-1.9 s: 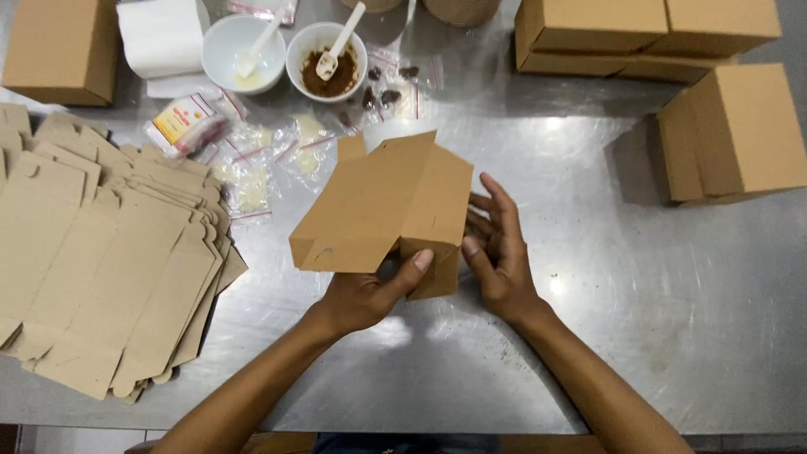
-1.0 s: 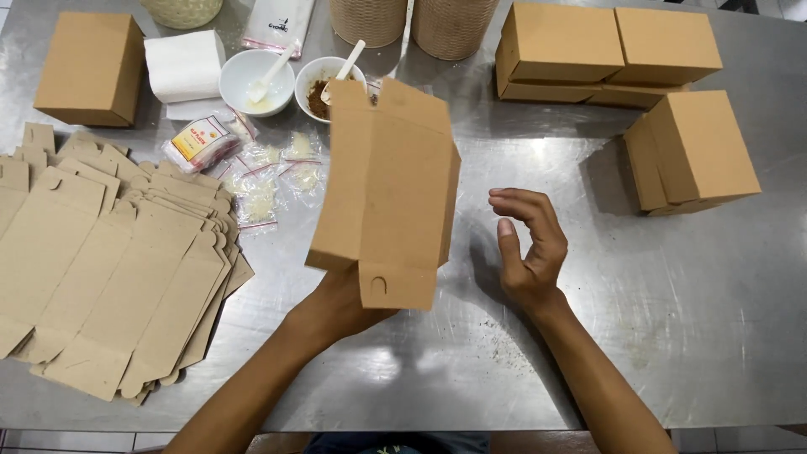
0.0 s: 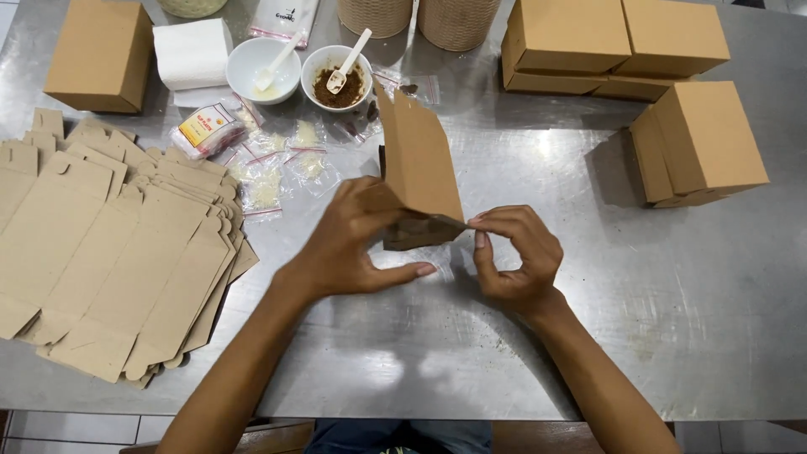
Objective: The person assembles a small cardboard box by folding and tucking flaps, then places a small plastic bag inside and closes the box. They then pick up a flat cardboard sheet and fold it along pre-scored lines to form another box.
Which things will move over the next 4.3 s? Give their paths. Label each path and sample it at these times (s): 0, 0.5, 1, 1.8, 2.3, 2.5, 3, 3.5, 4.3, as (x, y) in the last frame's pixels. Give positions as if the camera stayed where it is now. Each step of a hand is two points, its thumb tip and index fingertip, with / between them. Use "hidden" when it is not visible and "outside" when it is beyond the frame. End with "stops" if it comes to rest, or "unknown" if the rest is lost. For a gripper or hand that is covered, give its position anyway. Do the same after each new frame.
small brown cardboard box with hinged lid: (419, 177) (418, 178) (417, 180) (391, 197) (384, 199) (383, 199) (383, 198) (392, 200) (399, 197)
left hand: (439, 273)/(405, 237) (401, 213)/(401, 212) (421, 225)/(419, 209) (451, 252)/(441, 241) (447, 248)/(438, 239) (448, 244)/(440, 236) (449, 247)/(445, 228) (455, 251)/(447, 243) (452, 249)/(438, 251)
right hand: (483, 228)/(472, 227) (466, 236)/(467, 233) (469, 246)/(473, 238) (461, 245)/(465, 239) (465, 245)/(460, 233) (458, 242)/(459, 234) (450, 243)/(448, 234) (440, 247)/(471, 214) (446, 243)/(468, 216)

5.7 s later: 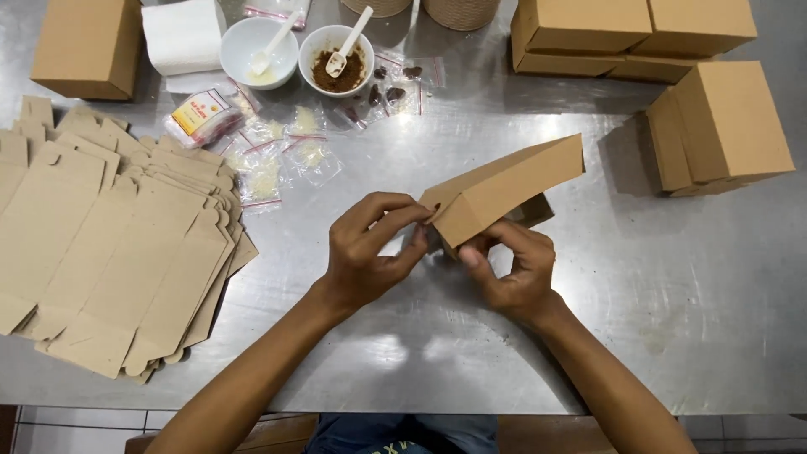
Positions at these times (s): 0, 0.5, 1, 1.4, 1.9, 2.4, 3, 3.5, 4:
small brown cardboard box with hinged lid: (498, 199) (515, 185) (505, 193) (507, 198) (508, 196) (513, 194) (504, 203) (448, 201) (441, 202)
left hand: (420, 216)/(431, 213) (437, 223)/(442, 218) (447, 233)/(447, 228) (442, 226)/(442, 223) (444, 231)/(447, 224) (448, 234)/(456, 216) (426, 209)/(428, 200) (382, 179)/(383, 179) (377, 177)/(377, 181)
right hand: (458, 247)/(463, 242) (485, 224)/(493, 227) (461, 233)/(471, 231) (459, 234)/(469, 234) (458, 234)/(467, 228) (462, 231)/(466, 227) (447, 249)/(442, 218) (432, 264)/(410, 267) (426, 270)/(404, 277)

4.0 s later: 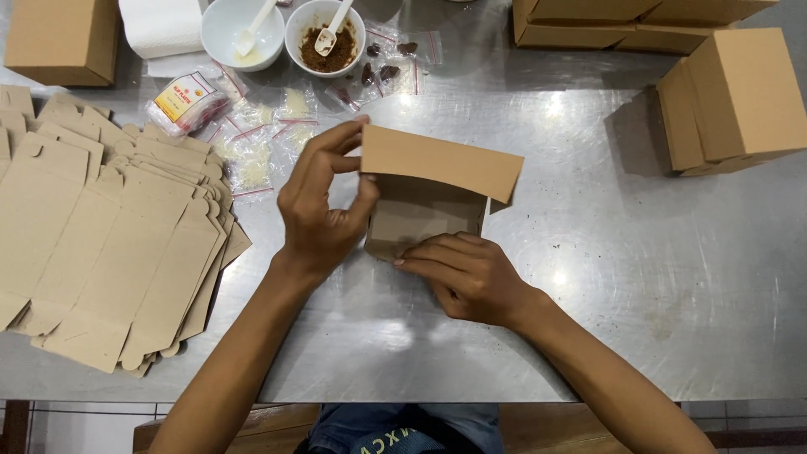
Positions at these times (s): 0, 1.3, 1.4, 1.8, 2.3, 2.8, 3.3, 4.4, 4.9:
small brown cardboard box with hinged lid: (435, 189) (438, 186) (438, 185) (437, 184) (437, 184) (436, 182) (437, 181) (443, 229) (437, 198)
small zip bag of pale filling: (296, 140) (296, 140) (296, 140) (294, 159) (289, 150) (254, 110) (421, 217) (390, 241) (390, 241)
left hand: (366, 164)/(366, 168) (328, 138)/(329, 126) (305, 143)/(295, 122) (305, 159)/(304, 149) (287, 164)/(279, 133) (253, 127)/(244, 94) (406, 223)/(413, 220) (414, 211)/(421, 157) (391, 187)/(388, 140)
right hand: (421, 260)/(398, 267) (428, 277)/(416, 277) (429, 277)/(421, 277) (430, 277)/(423, 275) (428, 273)/(423, 275) (424, 272)/(422, 272) (424, 272)/(419, 274) (449, 236)/(441, 229) (401, 79)/(408, 77)

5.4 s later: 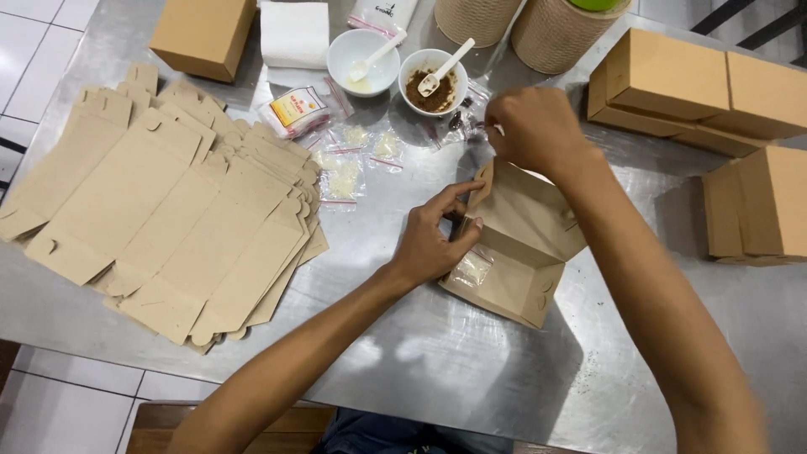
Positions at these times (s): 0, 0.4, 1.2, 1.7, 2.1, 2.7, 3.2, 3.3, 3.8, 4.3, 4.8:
small brown cardboard box with hinged lid: (514, 242) (518, 239) (528, 249) (516, 242) (575, 191) (569, 195) (556, 198) (556, 200) (546, 208) (530, 211) (519, 212)
small zip bag of dark brown paste: (480, 127) (552, 153) (636, 288) (636, 288) (636, 288) (636, 288) (636, 288) (636, 288) hidden hidden hidden
left hand: (477, 227)/(484, 187) (478, 224)/(480, 183) (484, 229)/(494, 186) (481, 214)/(497, 179) (521, 301)/(492, 175) (513, 274)/(505, 176) (508, 274)/(511, 180) (509, 276)/(511, 181) (515, 286)/(515, 181) (517, 284)/(516, 185) (515, 274)/(503, 178)
right hand: (494, 131)/(498, 129) (564, 160)/(566, 156) (602, 259)/(636, 227) (582, 252)/(581, 211) (630, 234)/(655, 211) (563, 265)/(661, 224) (553, 268)/(627, 225) (549, 267)/(620, 226) (548, 266)/(600, 221) (536, 274)/(559, 235) (528, 279)/(539, 240)

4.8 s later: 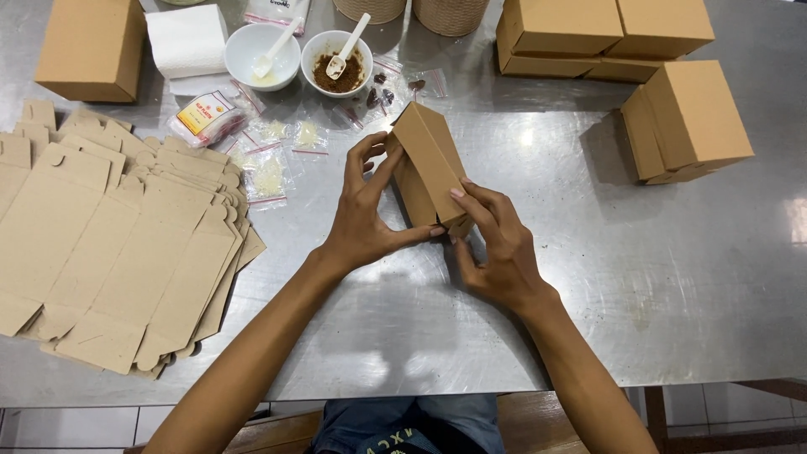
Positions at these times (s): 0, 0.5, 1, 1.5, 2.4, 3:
small brown cardboard box with hinged lid: (431, 170) (430, 172) (428, 174) (433, 178) (453, 168) (567, 140)
left hand: (442, 232)/(408, 140) (441, 232)/(405, 138) (437, 228)/(405, 141) (445, 242)/(384, 131) (442, 236)/(422, 147) (441, 226)/(428, 157)
right hand: (458, 235)/(451, 191) (455, 236)/(455, 188) (449, 237)/(448, 192) (439, 262)/(436, 203) (442, 221)/(434, 183) (538, 185)/(541, 147)

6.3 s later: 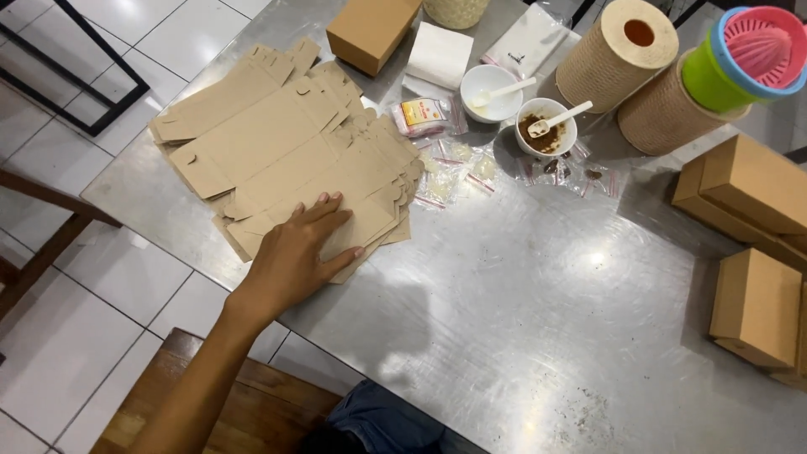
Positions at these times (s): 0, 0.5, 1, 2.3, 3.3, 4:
flat pre-scored cardboard sheet: (280, 164) (275, 162) (270, 160) (281, 133) (533, 321) (531, 314)
left hand: (358, 254)/(350, 216) (357, 259)/(352, 215) (346, 261)/(349, 215) (347, 212)/(363, 203) (554, 406)/(581, 407) (517, 370)/(547, 390)

